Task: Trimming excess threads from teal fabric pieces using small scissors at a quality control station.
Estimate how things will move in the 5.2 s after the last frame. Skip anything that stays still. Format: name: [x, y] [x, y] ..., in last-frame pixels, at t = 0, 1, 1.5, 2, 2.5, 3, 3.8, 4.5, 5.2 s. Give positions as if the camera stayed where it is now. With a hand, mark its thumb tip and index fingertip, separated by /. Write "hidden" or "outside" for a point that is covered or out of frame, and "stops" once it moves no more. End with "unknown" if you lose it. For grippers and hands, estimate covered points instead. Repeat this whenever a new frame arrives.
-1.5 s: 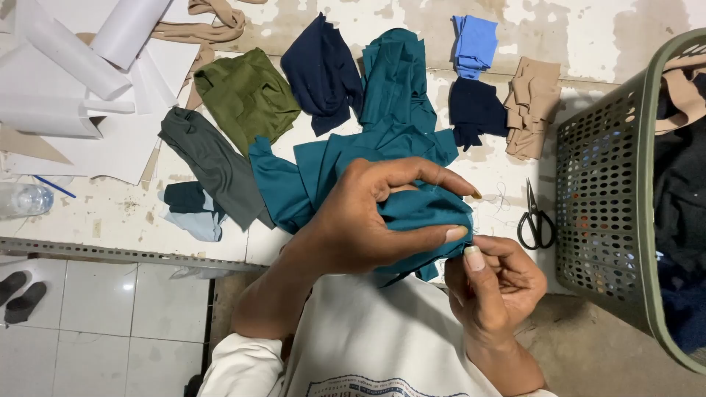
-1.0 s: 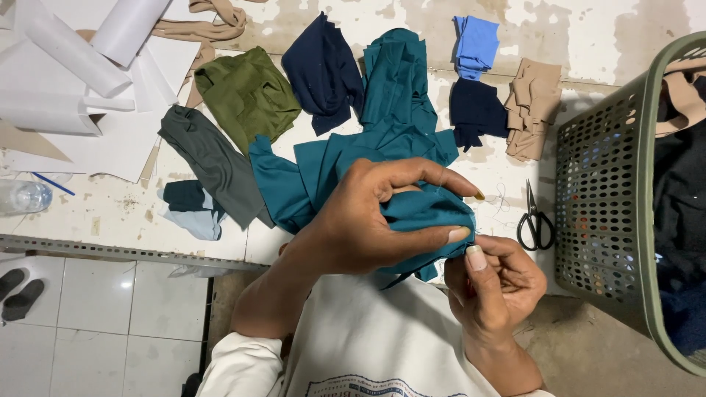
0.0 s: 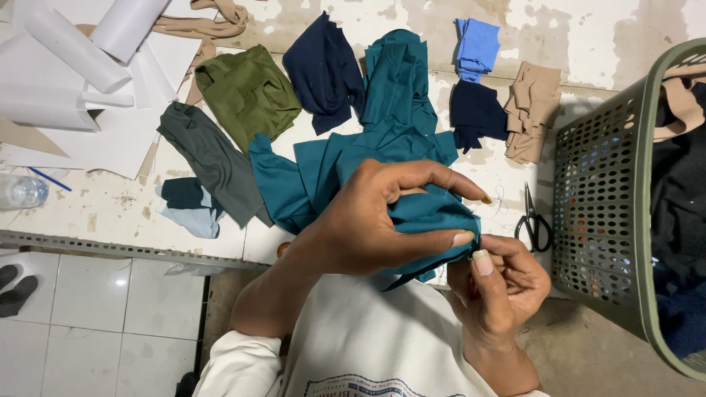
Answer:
teal fabric piece: [430, 222] [432, 223] [432, 224] [434, 226] [434, 227] [434, 226] [433, 225] [415, 215] [420, 223]
small red-handled thread snips: hidden hidden hidden hidden hidden hidden hidden [497, 253] [471, 254]
left hand: [465, 236]/[479, 202] [464, 236]/[479, 205] [464, 236]/[481, 208] [464, 240]/[482, 210] [464, 240]/[481, 210] [464, 240]/[482, 210] [463, 238]/[481, 206] [447, 227]/[464, 184] [455, 244]/[471, 198]
right hand: [484, 258]/[477, 248] [483, 255]/[479, 243] [481, 250]/[478, 243] [485, 254]/[482, 243] [484, 258]/[479, 242] [479, 250]/[476, 243] [484, 257]/[480, 242] [467, 241]/[473, 246] [472, 263]/[470, 235]

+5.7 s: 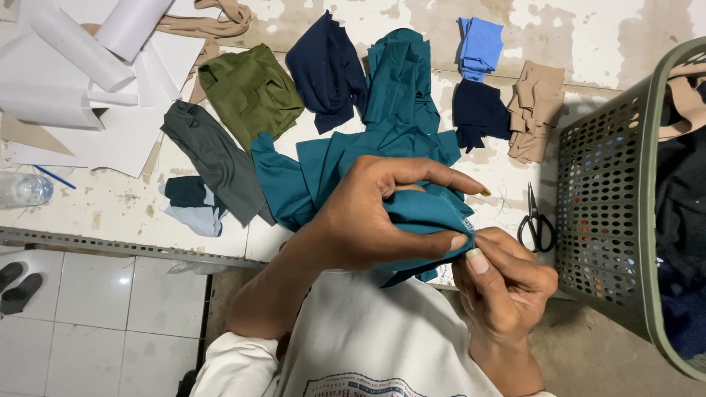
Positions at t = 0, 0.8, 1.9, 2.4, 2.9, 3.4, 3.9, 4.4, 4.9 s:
left hand: [461, 238]/[478, 195] [458, 238]/[480, 190] [456, 242]/[482, 197] [452, 241]/[481, 195] [453, 249]/[481, 203] [448, 248]/[480, 202] [448, 247]/[479, 201] [451, 248]/[479, 201] [453, 250]/[481, 202]

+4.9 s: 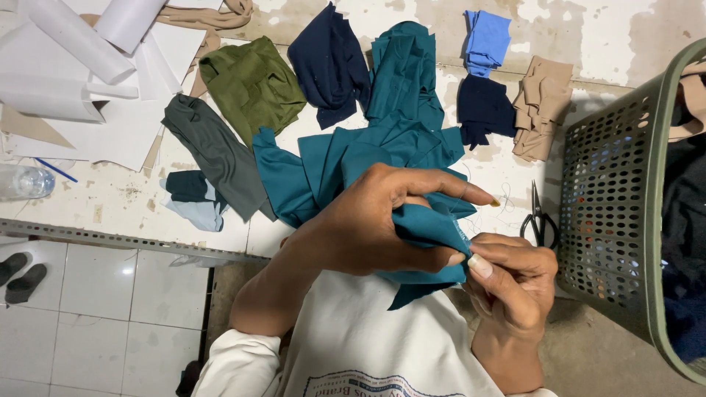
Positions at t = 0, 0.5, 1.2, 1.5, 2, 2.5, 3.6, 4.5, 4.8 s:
teal fabric piece: [427, 233] [416, 227] [415, 255] [419, 254] [411, 229] [403, 219] [408, 228] [403, 219] [402, 219]
small red-handled thread snips: [475, 258] [478, 254] [485, 257] [487, 254] [475, 257] [472, 254] [469, 261] [483, 242] [502, 232]
left hand: [458, 258]/[487, 209] [438, 248]/[421, 239] [444, 237]/[446, 230] [445, 232]/[440, 226] [438, 252]/[429, 246] [439, 239]/[436, 234] [432, 252]/[440, 252] [438, 232]/[428, 234] [439, 237]/[435, 238]
right hand: [478, 263]/[468, 247] [451, 255]/[463, 237] [463, 265]/[477, 246] [483, 267]/[470, 228] [485, 265]/[469, 241] [440, 272]/[456, 221] [470, 276]/[462, 244] [460, 229]/[460, 233] [482, 219]/[477, 229]

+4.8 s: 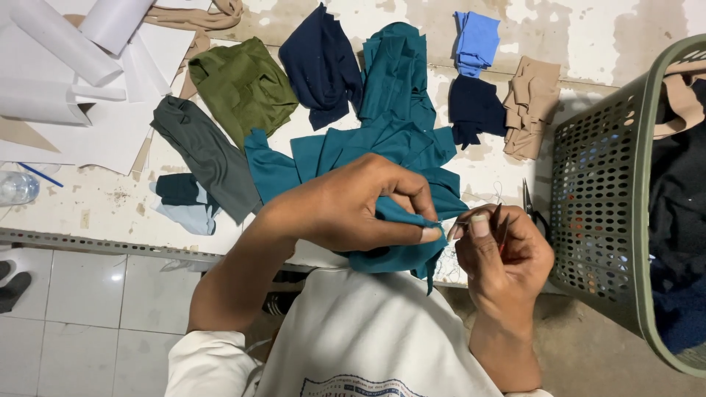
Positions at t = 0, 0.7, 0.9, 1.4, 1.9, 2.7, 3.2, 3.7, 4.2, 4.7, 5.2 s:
teal fabric piece: [399, 218] [398, 219] [397, 206] [398, 215] [391, 217] [401, 239] [400, 244] [412, 228] [428, 229] [430, 227] [411, 221]
small red-handled thread snips: [499, 229] [529, 200] [477, 222] [487, 244] [455, 251] [460, 248] [464, 244] [494, 232] [536, 210] [504, 220] [515, 205]
left hand: [437, 235]/[433, 236] [434, 241]/[417, 226] [429, 230]/[414, 219] [426, 240]/[406, 237] [426, 239]/[435, 240] [434, 215]/[434, 211] [426, 216]/[425, 215] [441, 245]/[460, 204] [455, 251]/[473, 205] [452, 256]/[478, 163] [448, 244]/[442, 216]
right hand: [479, 217]/[474, 227] [512, 184]/[508, 208] [441, 233]/[447, 193] [438, 244]/[457, 212] [460, 259]/[445, 234] [455, 265]/[458, 232] [440, 242]/[450, 243] [467, 227]/[474, 229] [510, 198]/[511, 201] [452, 232]/[471, 189] [467, 200]/[488, 181]

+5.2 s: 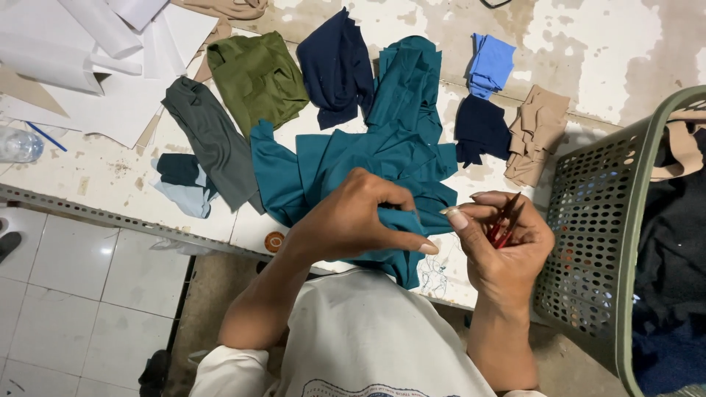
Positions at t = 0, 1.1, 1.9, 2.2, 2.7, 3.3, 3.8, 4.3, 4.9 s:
teal fabric piece: [397, 225] [386, 213] [381, 232] [387, 227] [392, 252] [381, 270] [392, 275] [377, 279] [385, 275]
small red-handled thread snips: [502, 224] [462, 239] [446, 243] [459, 247] [482, 262] [435, 262] [458, 277] [444, 284] [453, 270]
left hand: [430, 251]/[428, 224] [397, 232]/[390, 218] [409, 212]/[417, 208] [408, 180]/[413, 189] [410, 240]/[415, 237] [413, 257]/[340, 239] [419, 262]/[355, 261] [407, 272]/[344, 255] [412, 267]/[353, 236]
right hand: [456, 213]/[479, 197] [412, 237]/[436, 208] [406, 244]/[421, 222] [423, 240]/[430, 232] [447, 254]/[449, 244] [445, 273]/[432, 243] [438, 290]/[450, 247] [417, 277]/[422, 279] [428, 260]/[430, 269]

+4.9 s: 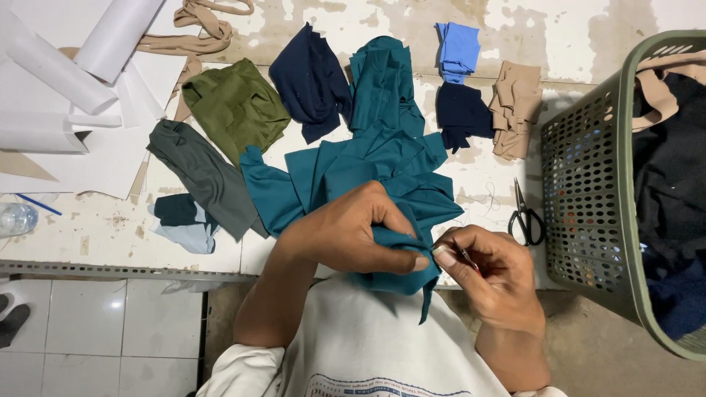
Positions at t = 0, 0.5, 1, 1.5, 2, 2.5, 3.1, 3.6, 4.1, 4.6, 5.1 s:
teal fabric piece: [402, 276] [407, 247] [408, 238] [391, 239] [394, 238] [405, 226] [402, 224] [391, 229] [405, 219] stops
small red-handled thread snips: [464, 257] [490, 246] [525, 226] [501, 229] [478, 232] [455, 235] [483, 237] [471, 237] [500, 241] [480, 241] [455, 248]
left hand: [426, 263]/[363, 245] [423, 256]/[377, 262] [429, 257]/[420, 256] [428, 223]/[422, 209] [427, 223]/[426, 213] [436, 237]/[440, 227] [434, 233]/[437, 223] [414, 203]/[423, 195] [425, 236]/[425, 213] [433, 239]/[433, 236] [442, 237]/[439, 239]
right hand: [438, 252]/[442, 260] [453, 232]/[454, 246] [496, 212]/[487, 223] [523, 212]/[513, 219] [490, 235]/[472, 198] [460, 241]/[458, 219] [480, 245]/[474, 217] [431, 250]/[441, 236] [444, 243]/[466, 217] [489, 253]/[458, 207] [462, 257]/[453, 235]

